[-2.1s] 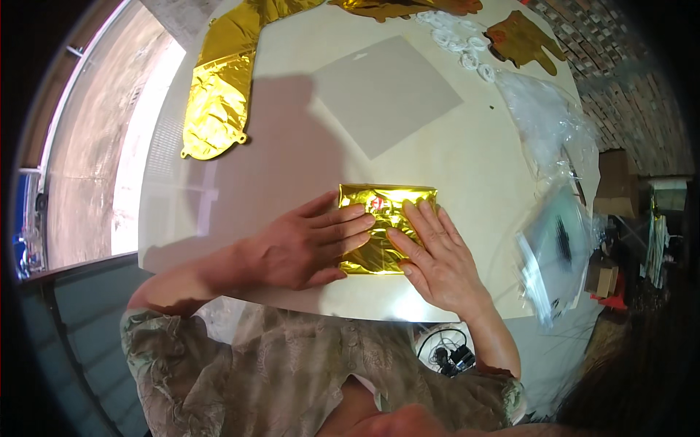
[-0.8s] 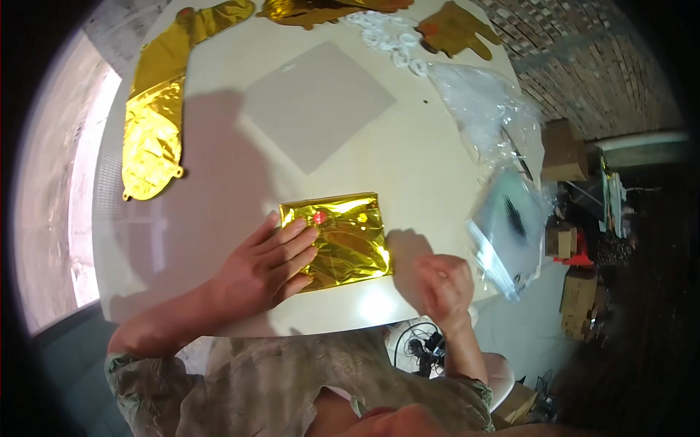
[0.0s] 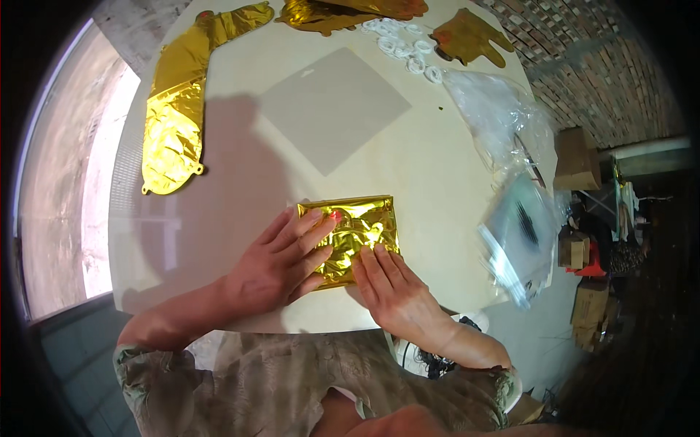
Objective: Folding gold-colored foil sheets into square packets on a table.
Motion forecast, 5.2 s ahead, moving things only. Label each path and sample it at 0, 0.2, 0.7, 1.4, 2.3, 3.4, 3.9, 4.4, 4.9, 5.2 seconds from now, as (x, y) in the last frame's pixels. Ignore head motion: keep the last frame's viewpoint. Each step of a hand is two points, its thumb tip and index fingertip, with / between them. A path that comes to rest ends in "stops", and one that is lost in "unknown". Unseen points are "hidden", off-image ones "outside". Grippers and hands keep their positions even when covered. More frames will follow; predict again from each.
folded gold foil balloon: (349, 241) (350, 241) (349, 236) (350, 234) (319, 136) (361, 197) (357, 203) (357, 209) stops
translucent plastic sheet: (334, 109) (334, 109) (334, 109) (334, 109) (329, 145) (359, 194) (347, 206) stops
left hand: (317, 276)/(328, 248) (320, 281)/(327, 247) (318, 279)/(317, 254) (333, 282)/(328, 270) (283, 133)/(292, 141) (338, 201)/(334, 204) (347, 163)/(330, 176) (337, 166)/(325, 177) (328, 173)/(320, 150) (330, 261)/(357, 193)
right hand: (369, 290)/(358, 258) (369, 286)/(360, 257) (367, 279)/(365, 258) (372, 273)/(365, 255) (351, 204)/(352, 164) (368, 241)/(395, 162) (364, 251)/(392, 167) (367, 243)/(389, 164) (358, 252)/(370, 176) (361, 253)/(371, 178)

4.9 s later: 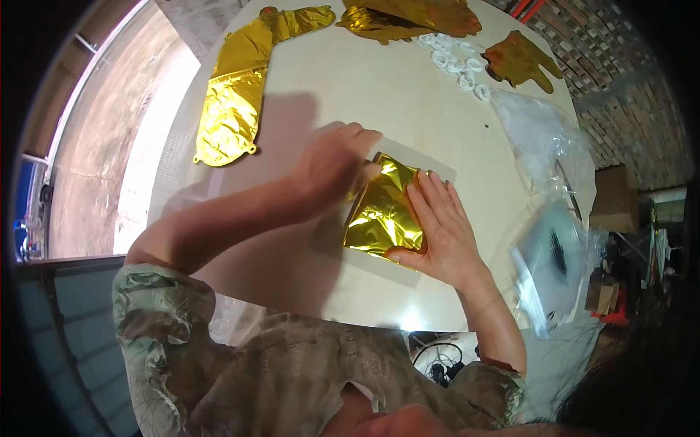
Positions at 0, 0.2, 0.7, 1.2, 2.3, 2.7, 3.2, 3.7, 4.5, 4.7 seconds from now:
folded gold foil balloon: (390, 211) (392, 211) (398, 216) (403, 219) (397, 221) stops
left hand: (372, 174)/(368, 152) (362, 258)/(397, 196) (360, 261)/(389, 200) (362, 265)/(390, 202) (360, 269)/(386, 203) (362, 266)/(384, 202) (363, 265)/(380, 206) stops
right hand: (390, 254)/(412, 183) (392, 256)/(413, 184) (448, 177)/(444, 171) (426, 185)/(431, 182) (435, 223)/(428, 189) (445, 214)/(426, 205) (424, 210)/(420, 200) (427, 213)/(424, 204) (426, 214)/(420, 196) (425, 229)/(418, 203)

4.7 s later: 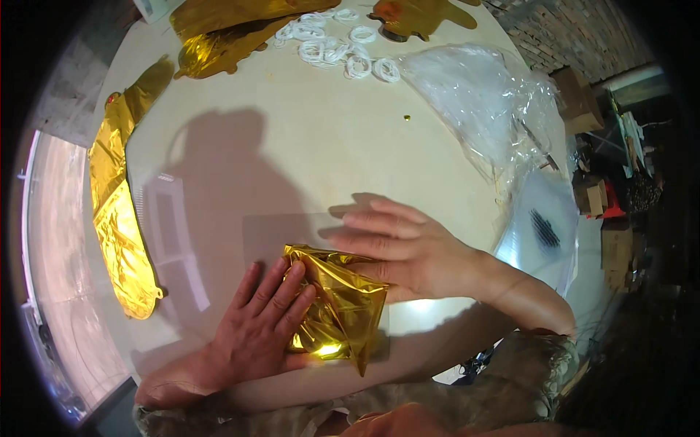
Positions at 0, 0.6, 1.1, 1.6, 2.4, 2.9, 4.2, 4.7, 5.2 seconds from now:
folded gold foil balloon: (331, 304) (331, 306) (327, 304) (323, 300) (320, 304) (317, 300) (330, 280) stops
right hand: (372, 292)/(352, 271) (384, 343)/(361, 303) (401, 298)/(373, 287) (366, 275)/(361, 258) (372, 262)/(349, 253) (389, 275)/(361, 257) (368, 229)/(361, 220) (377, 236)/(372, 206) (392, 294)/(397, 253)

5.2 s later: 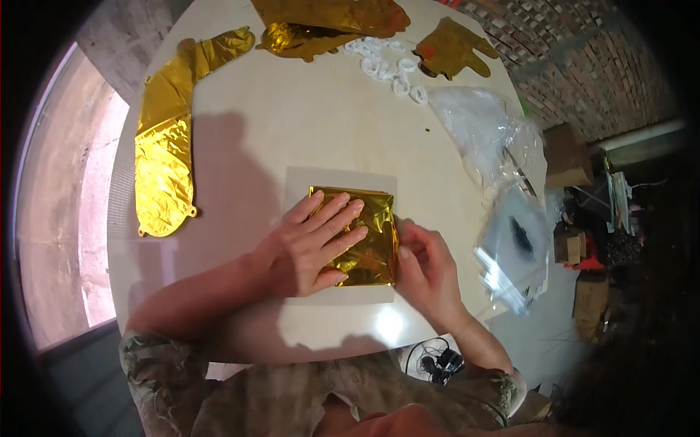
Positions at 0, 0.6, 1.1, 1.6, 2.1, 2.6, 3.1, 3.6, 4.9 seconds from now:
left hand: (337, 277)/(359, 229) (342, 281)/(365, 226) (343, 279)/(363, 218) (362, 199)/(348, 189) (382, 194)/(366, 190) (392, 196)/(380, 184) (341, 296)/(356, 239) (339, 290)/(351, 235) (333, 183)/(355, 157)
right hand: (398, 252)/(405, 221) (388, 197)/(378, 197) (372, 195)/(366, 199) (382, 229)/(382, 206) (378, 249)/(380, 224) (379, 261)/(385, 231) (377, 264)/(384, 233) (352, 282)/(366, 206) (352, 279)/(367, 203)

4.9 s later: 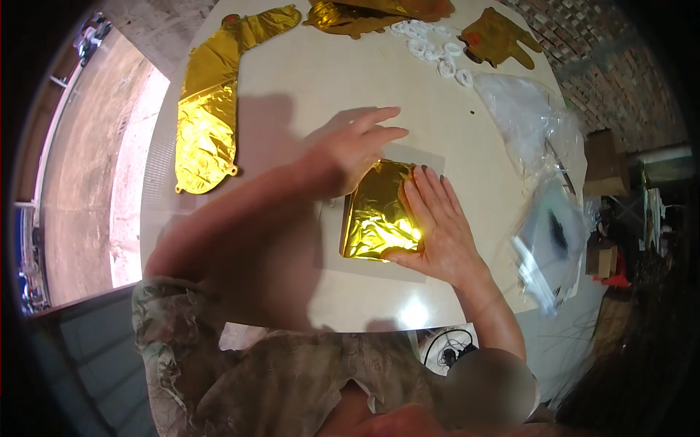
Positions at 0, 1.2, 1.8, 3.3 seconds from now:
left hand: (379, 155)/(402, 132) (368, 260)/(389, 203) (368, 251)/(389, 205) (354, 168)/(341, 174)
right hand: (387, 255)/(410, 179) (419, 184)/(414, 156) (390, 234)/(404, 172) (394, 237)/(405, 172)

